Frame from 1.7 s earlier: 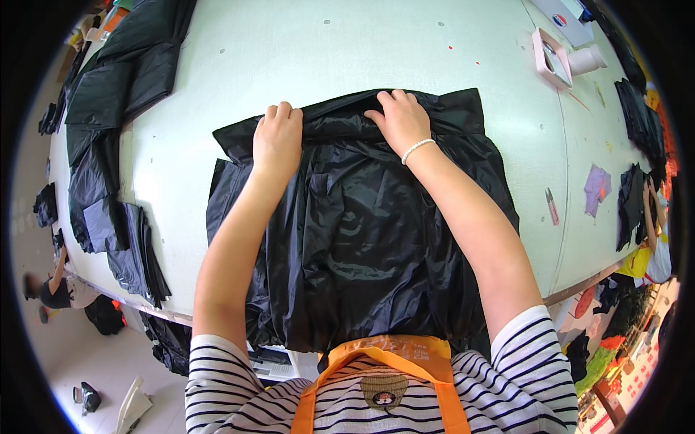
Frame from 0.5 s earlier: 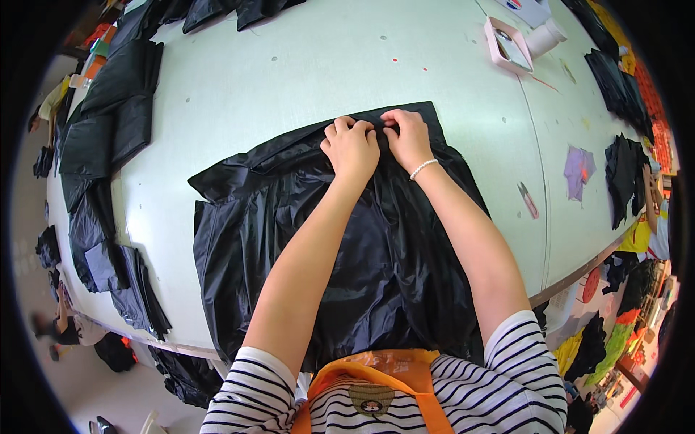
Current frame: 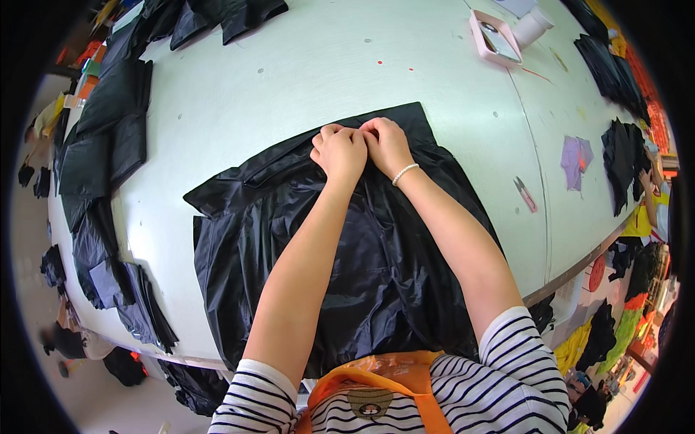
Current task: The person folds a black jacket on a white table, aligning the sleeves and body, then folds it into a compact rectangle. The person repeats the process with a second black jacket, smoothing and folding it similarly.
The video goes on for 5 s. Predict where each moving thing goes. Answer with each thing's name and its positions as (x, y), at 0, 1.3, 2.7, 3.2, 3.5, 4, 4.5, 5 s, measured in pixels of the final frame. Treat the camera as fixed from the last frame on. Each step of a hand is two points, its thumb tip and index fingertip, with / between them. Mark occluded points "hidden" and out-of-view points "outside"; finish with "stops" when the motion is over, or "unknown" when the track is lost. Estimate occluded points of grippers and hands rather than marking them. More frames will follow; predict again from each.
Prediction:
black jacket: (347, 241) (353, 250) (334, 364) (342, 391) (332, 391) (308, 385) (302, 393) (304, 392)
pink-handled thread snips: (526, 194) (526, 194) (261, 329) (288, 383) (274, 369) (261, 360) (236, 364) (236, 368)
left hand: (359, 133)/(354, 135) (255, 171)/(252, 177) (273, 340)/(268, 347) (277, 365)/(276, 354) (273, 365)/(273, 354) (239, 348)/(243, 338) stops
right hand: (365, 133)/(365, 132) (389, 135)/(393, 135) (268, 322)/(257, 313) (279, 368)/(273, 363) (271, 360)/(269, 356) (263, 351)/(267, 337) (244, 352)/(249, 349) (245, 357)/(250, 353)

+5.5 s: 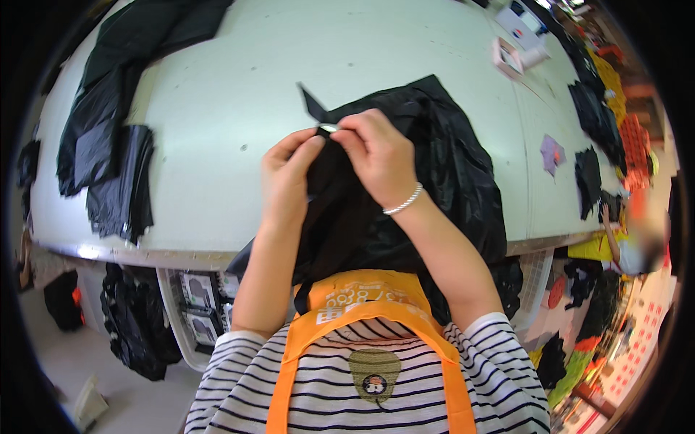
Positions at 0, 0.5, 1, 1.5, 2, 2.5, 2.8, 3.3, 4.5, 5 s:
black jacket: (375, 212) (375, 183) (449, 147) (483, 140) (478, 139) (477, 139) (480, 139) (480, 166) (438, 422) (470, 369)
pink-handled thread snips: (335, 129) (464, 109) (495, 85) (508, 85) (503, 77) (504, 81) (499, 78) (514, 110) hidden hidden
left hand: (315, 140)/(317, 132) (278, 117)/(256, 100) (467, 68)/(434, 39) (482, 60)/(473, 70) (476, 57)/(475, 65) (476, 57)/(475, 64) (479, 58)/(478, 66) (450, 129)/(418, 107) outside unknown
right hand: (336, 132)/(348, 128) (459, 110)/(463, 110) (480, 85)/(471, 81) (494, 80)/(495, 74) (500, 79)/(499, 78) (500, 83)/(500, 80) (498, 81)/(501, 78) (496, 107)/(495, 119) (575, 379)/(568, 366) unknown

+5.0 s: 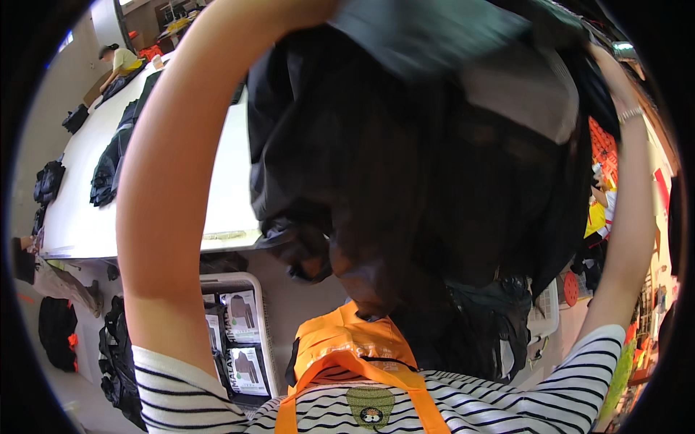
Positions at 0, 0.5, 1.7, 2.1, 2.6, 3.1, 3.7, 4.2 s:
black jacket: (424, 163) (382, 117) (340, 149) (341, 152) (366, 155) (379, 151) (353, 146) (337, 141)
pink-handled thread snips: hidden (430, 40) (359, 176) (344, 183) (377, 168) (391, 186) (402, 212) (294, 175)
left hand: (375, 11)/(330, 11) (326, 22)/(312, 10) (269, 231)/(251, 225) (282, 181)/(288, 187) (353, 193)/(359, 194) (373, 185)/(377, 193) (331, 194)/(332, 203) (205, 155)/(208, 143)
right hand: (582, 44)/(571, 43) (425, 29)/(427, 23) (353, 174)/(345, 177) (335, 182)/(327, 189) (366, 167)/(369, 176) (389, 191)/(393, 186) (391, 217)/(389, 208) (288, 176)/(288, 171)

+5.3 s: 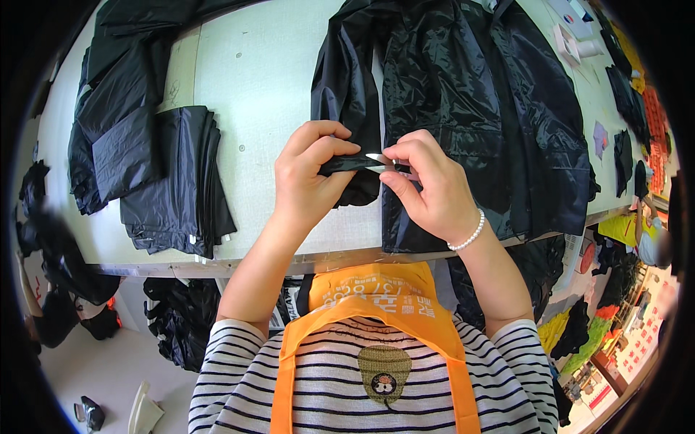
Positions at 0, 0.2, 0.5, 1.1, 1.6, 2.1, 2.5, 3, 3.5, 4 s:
black jacket: (462, 119) (458, 115) (460, 114) (468, 118) (467, 116) (465, 117) (464, 114) (465, 114) (481, 126) (509, 162)
pink-handled thread snips: (389, 164) (383, 165) (383, 163) (410, 146) (394, 167) (403, 149) (398, 157) (418, 170) hidden hidden
left hand: (343, 165)/(349, 148) (346, 168)/(351, 153) (346, 168)/(349, 154) (337, 150)/(352, 155) (360, 153)/(366, 150) (368, 162)/(366, 158) (374, 164)/(371, 159) (366, 165)/(371, 160) (364, 182)/(345, 158) (405, 239)/(399, 234)
right hand: (384, 177)/(395, 160) (377, 178)/(388, 162) (375, 173)/(386, 155) (384, 151)/(382, 160) (389, 158)/(386, 151) (395, 158)/(403, 147) (391, 164)/(401, 154) (394, 202)/(392, 163) (397, 150)/(406, 146) (443, 149)/(451, 148)

